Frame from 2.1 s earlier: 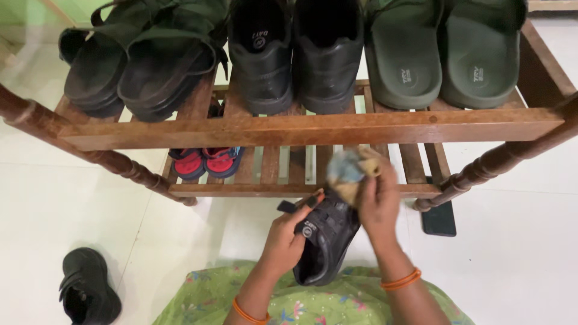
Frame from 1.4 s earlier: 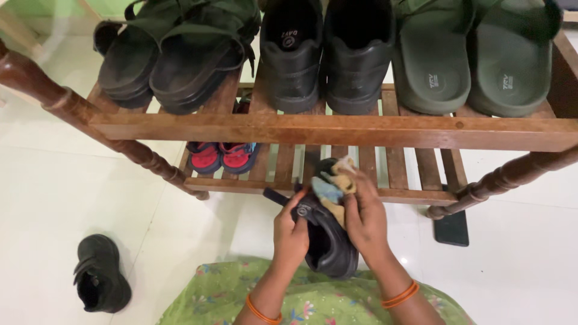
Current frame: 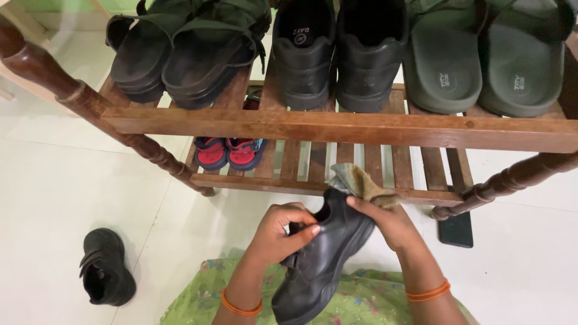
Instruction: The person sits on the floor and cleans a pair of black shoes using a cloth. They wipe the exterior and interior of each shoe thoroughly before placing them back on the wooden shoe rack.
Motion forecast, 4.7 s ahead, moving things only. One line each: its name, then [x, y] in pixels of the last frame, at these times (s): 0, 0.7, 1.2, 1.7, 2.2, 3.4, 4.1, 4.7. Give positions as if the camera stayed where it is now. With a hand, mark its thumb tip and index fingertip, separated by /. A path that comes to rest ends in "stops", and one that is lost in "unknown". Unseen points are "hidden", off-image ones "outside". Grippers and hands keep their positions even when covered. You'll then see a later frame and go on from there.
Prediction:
black velcro-strap shoe: [323, 253] [321, 261] [279, 197] [320, 209] [303, 187] [310, 200] [304, 207] [315, 187]
beige and blue cleaning cloth: [359, 185] [333, 191] [319, 208] [367, 179] [335, 185] [333, 187] [349, 183] [345, 207]
left hand: [317, 230]/[316, 228] [321, 224]/[319, 224] [253, 186]/[260, 184] [302, 216]/[312, 202] [286, 200]/[286, 186] [318, 221]/[321, 218] [281, 210]/[288, 206] [300, 204]/[305, 189]
right hand: [352, 205]/[352, 180] [334, 200]/[332, 179] [322, 223]/[329, 184] [371, 192]/[373, 175] [333, 203]/[352, 170] [341, 202]/[339, 171] [357, 196]/[353, 172] [333, 202]/[330, 202]

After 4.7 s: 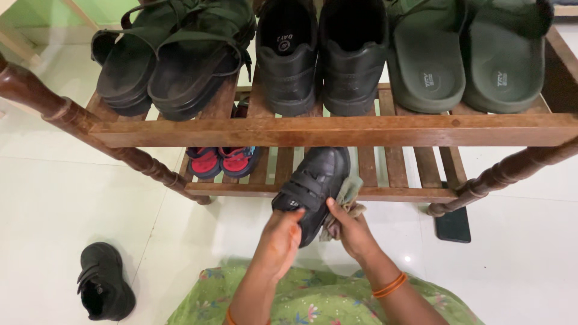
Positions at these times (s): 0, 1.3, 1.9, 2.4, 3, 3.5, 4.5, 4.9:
black velcro-strap shoe: [312, 190] [286, 194] [349, 220] [318, 220] [300, 198] [304, 184] [297, 187] [299, 192]
beige and blue cleaning cloth: [343, 208] [289, 236] [403, 175] [353, 191] [330, 188] [334, 206] [327, 210] [337, 216]
left hand: [298, 208]/[302, 192] [260, 199]/[282, 187] [331, 231]/[342, 224] [300, 230]/[297, 222] [304, 214]/[289, 220] [320, 227]/[316, 198] [305, 211]/[301, 199] [300, 214]/[295, 211]
right hand: [331, 204]/[329, 204] [290, 249]/[287, 230] [408, 169]/[382, 160] [360, 200]/[357, 190] [331, 215]/[331, 196] [318, 217]/[332, 186] [319, 214]/[327, 193] [320, 217]/[328, 200]

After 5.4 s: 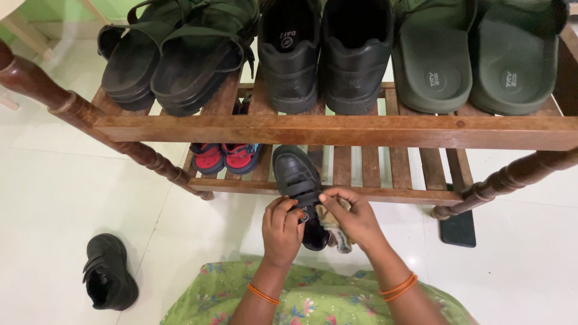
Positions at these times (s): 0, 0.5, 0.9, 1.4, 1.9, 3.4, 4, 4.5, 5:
black velcro-strap shoe: [301, 191] [300, 192] [304, 190] [304, 190] [312, 188] [332, 167] [347, 163] stops
black velcro-strap shoe: [110, 272] [110, 272] [110, 272] [110, 272] [110, 272] [110, 272] [130, 273] [155, 260] [321, 211]
beige and blue cleaning cloth: [336, 226] [347, 232] [327, 223] [325, 218] [339, 229] [357, 202] [205, 275] [242, 272] [351, 249]
left hand: [302, 211]/[298, 211] [299, 214]/[295, 208] [304, 218]/[306, 208] [306, 217]/[309, 211] [309, 218]/[308, 218] [298, 203]/[291, 177] [147, 278]/[128, 290] [133, 276]/[128, 273] [256, 272]/[257, 258]
right hand: [322, 198]/[320, 200] [333, 203]/[336, 201] [320, 203]/[323, 191] [319, 201]/[324, 193] [336, 199]/[334, 204] [360, 181]/[368, 166] [200, 280]/[195, 257] [229, 238]/[237, 252] [352, 213]/[350, 190]

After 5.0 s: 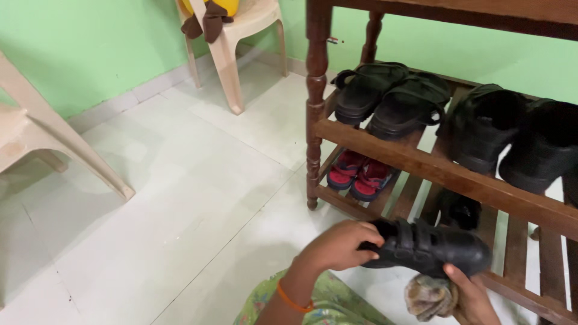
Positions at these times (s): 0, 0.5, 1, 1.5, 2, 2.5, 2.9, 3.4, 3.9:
black velcro-strap shoe: [423, 248] [432, 266] [404, 250] [403, 255] [401, 254] [398, 243] [378, 219] [383, 248] [398, 255]
beige and blue cleaning cloth: [431, 296] [448, 294] [492, 286] [458, 280] [444, 292] [443, 291] [451, 304] [441, 247] [474, 262]
left hand: [375, 258]/[378, 248] [410, 256]/[416, 251] [400, 252]/[408, 245] [397, 253]/[389, 253] [400, 263]/[404, 254] [388, 244]/[394, 234] [393, 235]/[387, 213] [401, 278]/[394, 273] [420, 282]/[419, 269]
right hand: [451, 263]/[446, 248] [444, 285]/[465, 241] [492, 271]/[498, 269] [444, 270]/[446, 265] [437, 277]/[438, 275] [432, 282]/[434, 277] [455, 269]/[443, 274] [439, 267]/[446, 239] [484, 271]/[487, 247]

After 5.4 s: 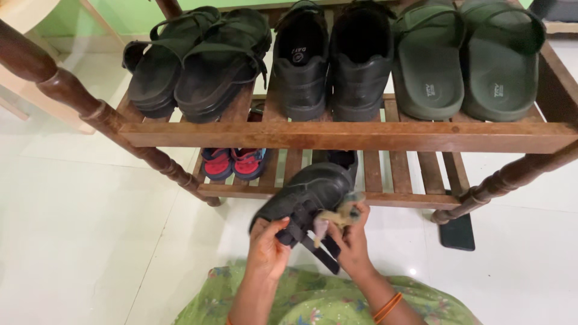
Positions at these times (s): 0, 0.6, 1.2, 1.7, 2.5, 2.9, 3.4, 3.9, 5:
black velcro-strap shoe: [303, 200] [329, 204] [312, 219] [304, 224] [285, 212] [311, 261] [319, 253] [269, 205] [308, 253]
beige and blue cleaning cloth: [336, 219] [355, 216] [304, 221] [292, 219] [314, 231] [329, 207] [321, 213] [300, 218] [343, 243]
left hand: [286, 221]/[287, 204] [329, 255]/[320, 244] [308, 242]/[309, 240] [295, 233]/[297, 231] [291, 223]/[301, 216] [309, 221]/[317, 229] [303, 218]/[314, 221] [242, 205]/[250, 205] [343, 269]/[318, 261]
right hand: [332, 227]/[348, 204] [359, 206]/[350, 196] [324, 232]/[323, 198] [305, 254]/[300, 228] [304, 254]/[308, 217] [327, 218]/[318, 201] [338, 216]/[324, 195] [306, 246]/[298, 223] [334, 223]/[327, 225]

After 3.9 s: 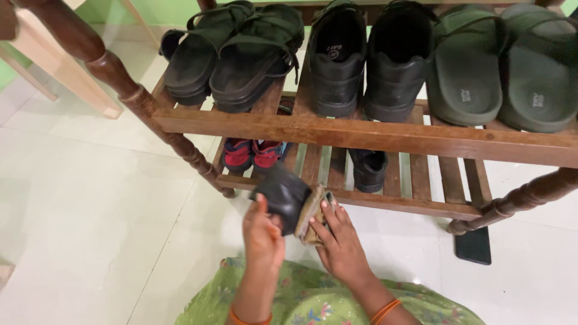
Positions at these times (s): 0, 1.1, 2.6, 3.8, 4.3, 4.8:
black velcro-strap shoe: [284, 199] [322, 250] [332, 196] [303, 207] [318, 211] [313, 215]
beige and blue cleaning cloth: [314, 215] [355, 243] [355, 221] [335, 190] [346, 209] [340, 213]
left hand: [258, 197]/[265, 198] [357, 269]/[331, 259] [304, 217]/[308, 214] [308, 223]/[311, 209] [328, 222]/[324, 220] [326, 225]/[321, 215]
right hand: [317, 243]/[312, 219] [347, 222]/[340, 223] [345, 212]/[357, 188] [358, 213]/[352, 178] [368, 206]/[363, 191] [346, 229]/[350, 210]

